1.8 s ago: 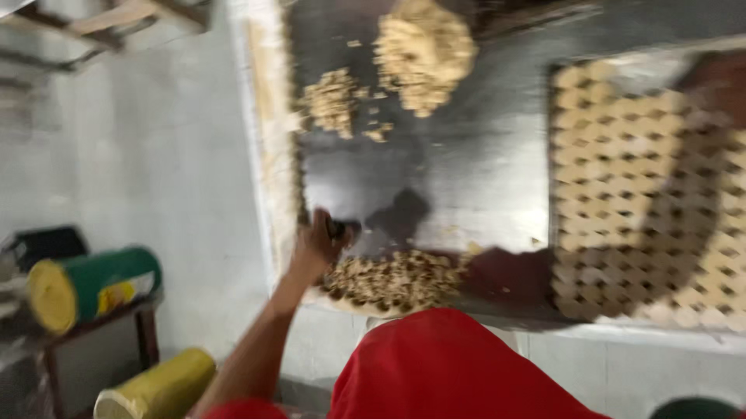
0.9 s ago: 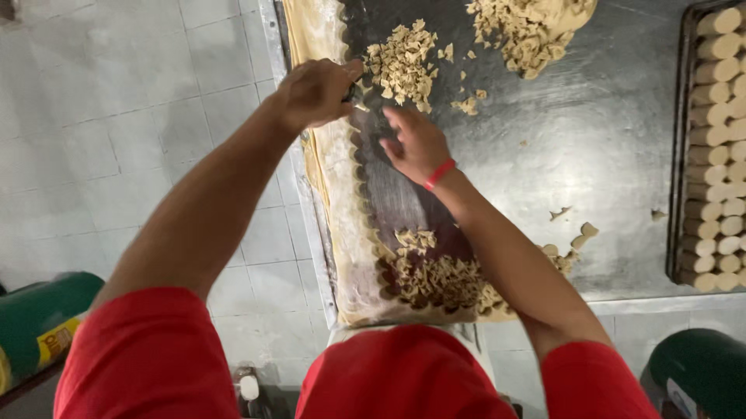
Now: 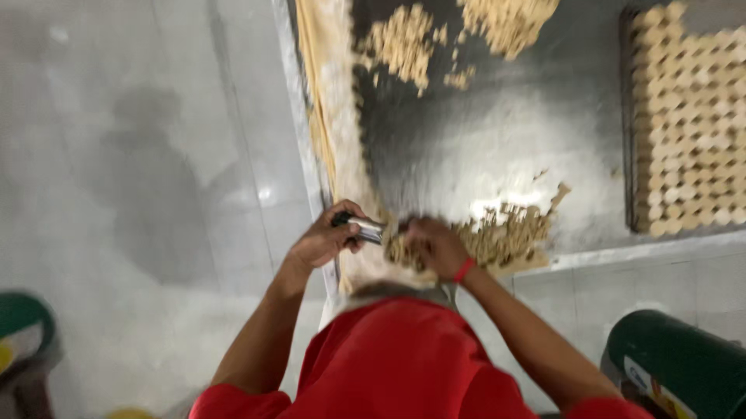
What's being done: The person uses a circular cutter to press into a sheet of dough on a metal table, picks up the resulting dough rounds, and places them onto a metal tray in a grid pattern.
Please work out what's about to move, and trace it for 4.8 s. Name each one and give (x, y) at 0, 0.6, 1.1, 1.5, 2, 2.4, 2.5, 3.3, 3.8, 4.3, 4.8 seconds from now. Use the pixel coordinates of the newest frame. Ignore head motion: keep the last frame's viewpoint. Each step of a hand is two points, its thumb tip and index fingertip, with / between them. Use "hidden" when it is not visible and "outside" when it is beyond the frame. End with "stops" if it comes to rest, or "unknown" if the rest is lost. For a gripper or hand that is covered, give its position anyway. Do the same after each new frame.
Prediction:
metal cylindrical dough cutter with black handle: (361, 228) (363, 250) (365, 248) (368, 252) (368, 251) (368, 248) (368, 242) (531, 228) (481, 209) (481, 225) (501, 221)
stack of dough rounds: hidden hidden hidden hidden hidden hidden hidden hidden (662, 92) (743, 31) (686, 25)
left hand: (360, 224)/(362, 216) (368, 258)/(356, 242) (362, 259)/(362, 242) (365, 252)/(360, 244) (364, 253)/(353, 239) (371, 252)/(370, 231) (369, 251)/(367, 230) (537, 233)/(544, 206) (485, 201)/(466, 182) (483, 220)/(460, 204) (503, 218)/(481, 198)
right hand: (417, 242)/(407, 238) (378, 273)/(378, 238) (376, 275)/(378, 246) (387, 288)/(390, 259) (384, 253)/(386, 235) (373, 246)/(381, 235) (373, 249)/(370, 236) (538, 199)/(496, 190) (678, 86)/(671, 68) (722, 55)/(726, 33) (678, 32)/(685, 18)

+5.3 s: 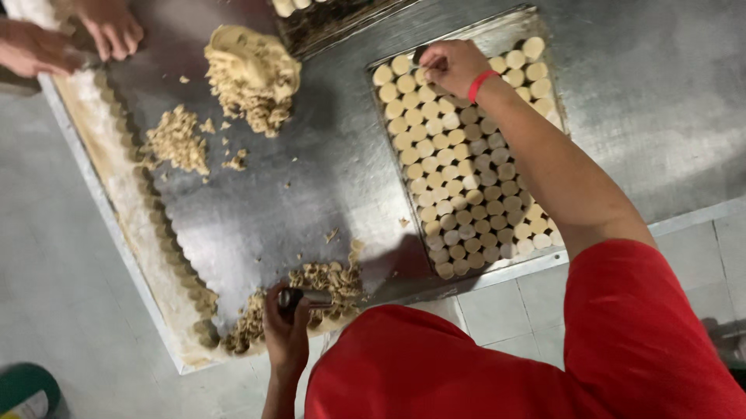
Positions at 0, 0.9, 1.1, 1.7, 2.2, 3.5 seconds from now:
metal cylindrical dough cutter with black handle: (302, 299) (287, 317) (284, 321) (191, 317) (205, 315) (215, 293)
left hand: (303, 299)/(288, 282) (289, 318)/(273, 301) (286, 323)/(271, 307) (199, 321)/(175, 311) (205, 320)/(195, 307) (221, 296)/(218, 291)
right hand: (426, 72)/(423, 66) (430, 55)/(431, 62) (439, 52)/(435, 55) (260, 270)/(252, 255) (234, 303)/(231, 281) (230, 292)/(231, 279)

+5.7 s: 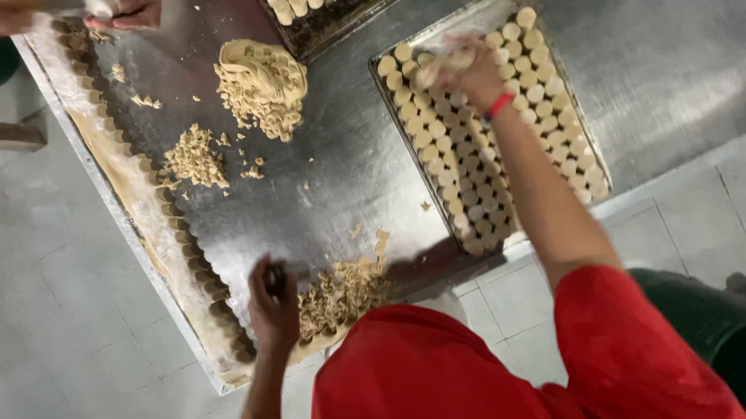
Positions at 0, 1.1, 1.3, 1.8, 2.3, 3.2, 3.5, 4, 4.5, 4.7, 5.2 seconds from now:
metal cylindrical dough cutter with black handle: (283, 277) (317, 320) (307, 317) (209, 358) (248, 340) (236, 340) (246, 332) (227, 333) (240, 325) (234, 319) (321, 284)
left hand: (291, 274)/(266, 255) (329, 319)/(309, 310) (312, 329)/(295, 314) (213, 365)/(198, 359) (243, 350)/(241, 339) (234, 344)/(226, 337) (247, 342)/(248, 336) (221, 339)/(209, 331) (240, 326)/(237, 321) (232, 320)/(227, 307) (329, 283)/(314, 267)

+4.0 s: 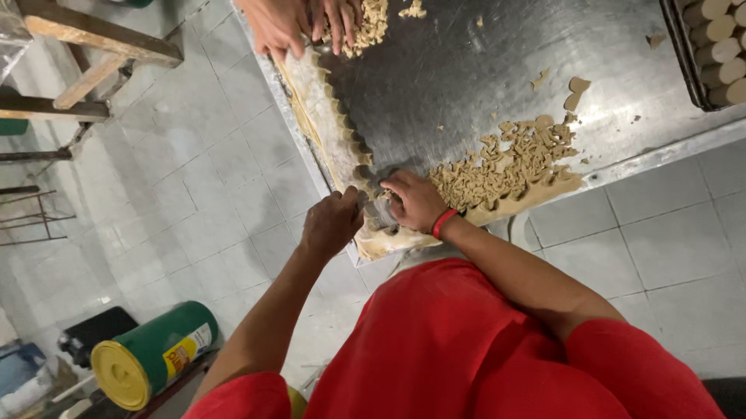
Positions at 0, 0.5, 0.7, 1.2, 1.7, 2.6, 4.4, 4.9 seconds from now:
metal cylindrical dough cutter with black handle: (365, 206) (372, 207) (370, 195) (541, 93) (482, 157) (485, 159) hidden hidden
stack of dough rounds: hidden hidden hidden (569, 85) outside outside outside outside
left hand: (359, 211)/(349, 201) (371, 209)/(370, 201) (368, 196)/(363, 183) (548, 98)/(542, 61) (487, 150)/(458, 132) (491, 156)/(459, 137) unknown
right hand: (391, 204)/(383, 184) (397, 225)/(387, 216) (411, 196)/(397, 178) (589, 54)/(539, 56) outside outside outside outside

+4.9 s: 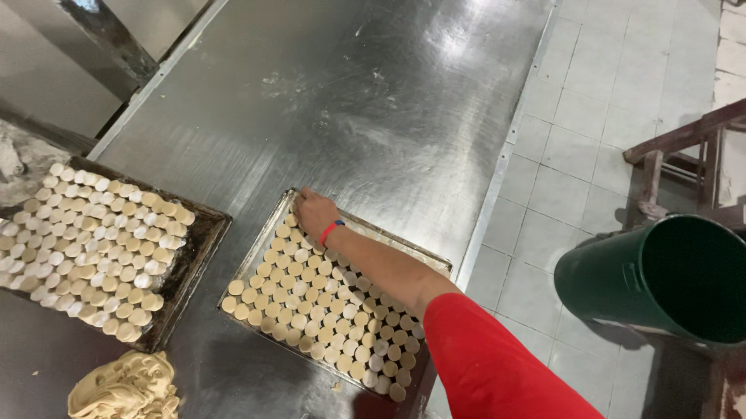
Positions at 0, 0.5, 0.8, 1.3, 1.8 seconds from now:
right hand: (295, 211)/(298, 203) (298, 205)/(292, 195) (301, 209)/(300, 207) (303, 241)/(297, 234) outside

